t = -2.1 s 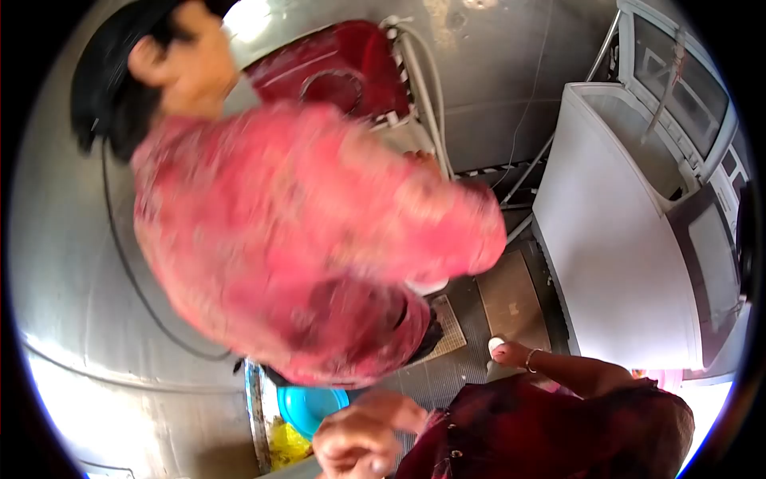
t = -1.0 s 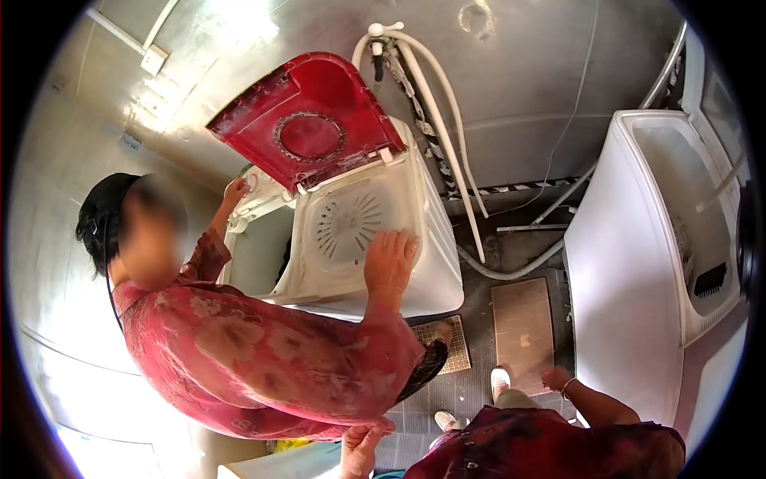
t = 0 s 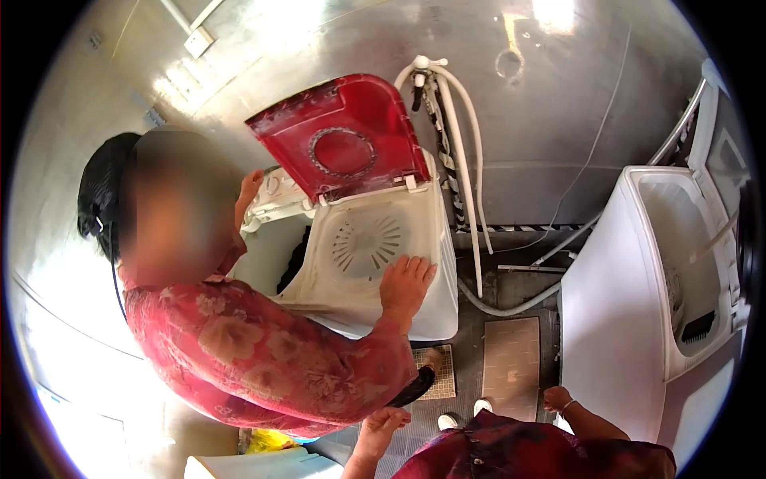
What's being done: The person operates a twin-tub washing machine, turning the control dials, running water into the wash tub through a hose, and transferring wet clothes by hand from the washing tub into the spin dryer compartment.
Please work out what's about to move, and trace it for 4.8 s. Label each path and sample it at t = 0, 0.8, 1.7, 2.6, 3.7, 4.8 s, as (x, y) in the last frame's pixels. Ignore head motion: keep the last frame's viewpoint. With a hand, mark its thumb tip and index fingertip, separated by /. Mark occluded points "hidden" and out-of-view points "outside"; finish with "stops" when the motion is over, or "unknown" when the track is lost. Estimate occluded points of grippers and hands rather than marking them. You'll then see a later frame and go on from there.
left hand: (398, 414)/(405, 416) (376, 436)/(383, 439) (399, 401)/(399, 395) (354, 275)/(348, 267) (375, 292)/(369, 285) (321, 425)/(322, 417)
right hand: (541, 408)/(544, 407) (511, 375)/(512, 380) (319, 225)/(319, 217) (285, 205)/(288, 204) (441, 275)/(436, 268) outside

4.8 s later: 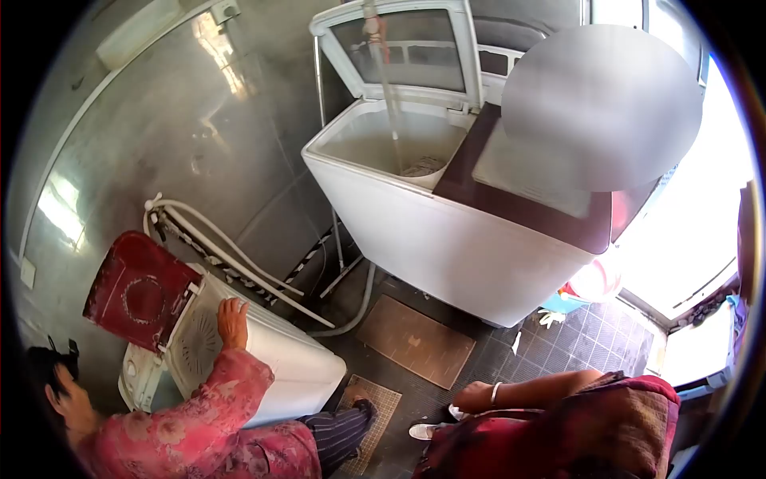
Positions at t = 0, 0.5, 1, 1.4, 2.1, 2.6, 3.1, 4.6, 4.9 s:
translucent slotted inner lid: (203, 339) (203, 339) (203, 339) (203, 339) (203, 339) (203, 339) (203, 339) (211, 319) (202, 308)

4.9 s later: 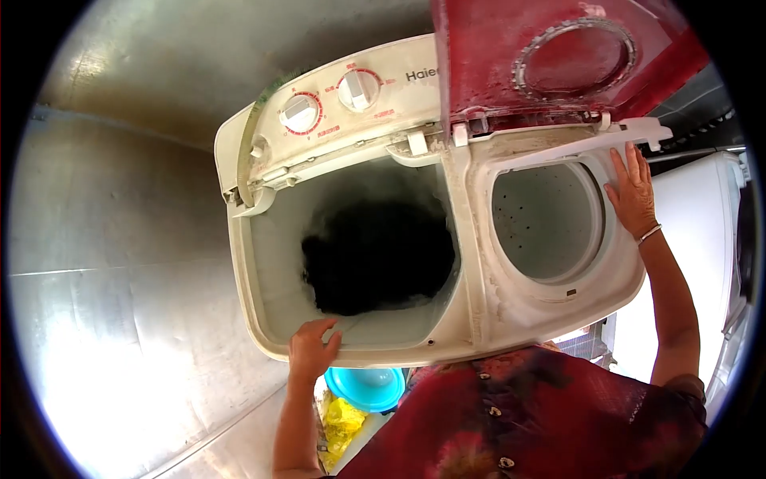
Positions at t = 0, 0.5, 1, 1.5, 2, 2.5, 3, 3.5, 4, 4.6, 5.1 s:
translucent slotted inner lid: (574, 146) (587, 161) (595, 170) (593, 167) (586, 164) (585, 169) (537, 103) (557, 121) (573, 138) (583, 153) (591, 167)
left hand: (336, 332)/(331, 321) (381, 256)/(368, 238) (383, 287)/(381, 282) (399, 229)/(385, 202) (368, 276)/(372, 276) (397, 238)/(387, 212) (427, 288)/(439, 267) unknown

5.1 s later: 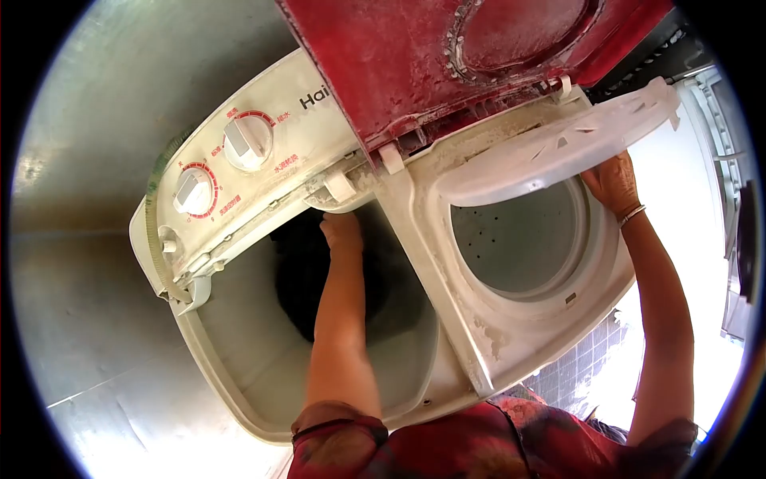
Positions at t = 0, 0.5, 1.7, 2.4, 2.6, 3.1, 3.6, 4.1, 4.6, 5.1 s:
translucent slotted inner lid: (558, 144) (543, 127) (506, 111) (505, 102) (521, 88) (551, 219) (551, 219) (604, 79) (548, 124) (548, 227)
wet black garment: (309, 275) (309, 275) (284, 407) outside (589, 254) (430, 287) (435, 287) (400, 219) (405, 298) (410, 296)
left hand: (355, 226)/(343, 211) (342, 360)/(332, 339) outside/(219, 437) unknown
right hand: (589, 160)/(584, 123) (589, 157)/(586, 121) (586, 161)/(582, 125) (588, 169)/(598, 124) (606, 158)/(607, 108) (497, 300)/(479, 259) (506, 318)/(483, 282) (583, 194)/(595, 130) (582, 225)/(548, 180) (493, 316)/(480, 275)

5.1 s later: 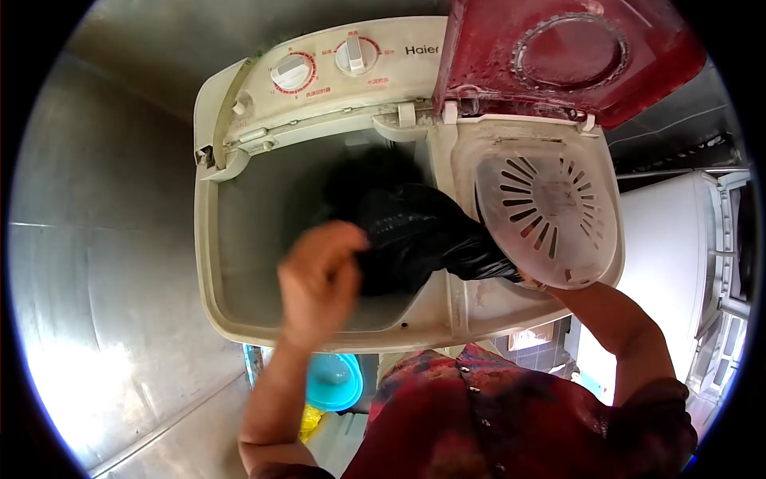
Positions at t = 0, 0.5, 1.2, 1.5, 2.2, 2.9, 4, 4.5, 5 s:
wet black garment: (419, 234) (422, 236) (398, 227) (381, 234) (382, 238) (368, 244) (345, 202) (336, 219) (356, 220)
greenish water hose: (225, 110) (225, 110) (225, 110) (225, 110) (225, 110) (225, 110) (225, 110) (246, 77) (232, 85)
left hand: (371, 269)/(372, 241) (408, 245)/(424, 218) (292, 279)/(296, 250) (273, 313)/(268, 290) (253, 304)/(250, 297) (235, 225)/(228, 217) (283, 78)/(283, 63) (248, 111)/(239, 116) (209, 137)/(196, 133)
right hand: (490, 253)/(489, 216) (480, 247)/(474, 217) (492, 238)/(500, 213) (495, 223)/(484, 210) (494, 219)/(482, 211) (485, 216)/(479, 198) (299, 101)/(304, 97) (343, 85)/(349, 90) (481, 217)/(470, 195)

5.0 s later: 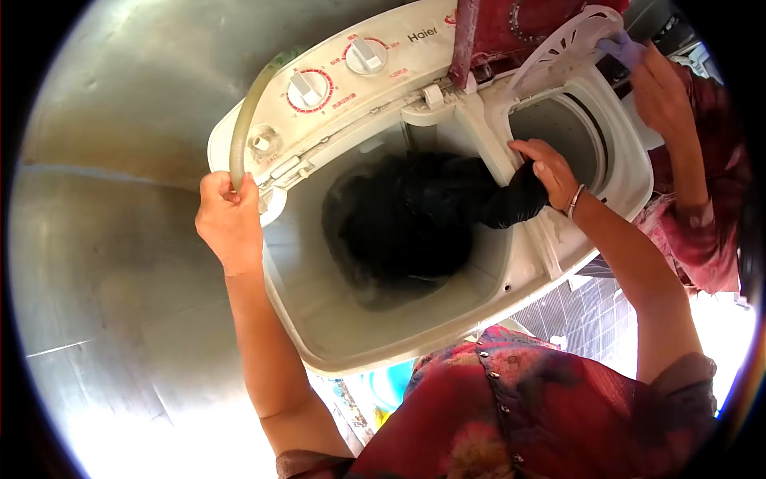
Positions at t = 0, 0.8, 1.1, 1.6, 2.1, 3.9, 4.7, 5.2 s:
wet black garment: (425, 210) (438, 211) (436, 215) (444, 214) (448, 215) hidden (446, 212) (436, 211)
greenish water hose: (243, 126) (319, 89) (333, 111) (360, 110) (375, 102) hidden (220, 116) (227, 126)
left hand: (249, 178)/(233, 179) (335, 129)/(323, 122) (358, 125)/(351, 125) (385, 114)/(380, 121) (400, 103)/(392, 110) unknown

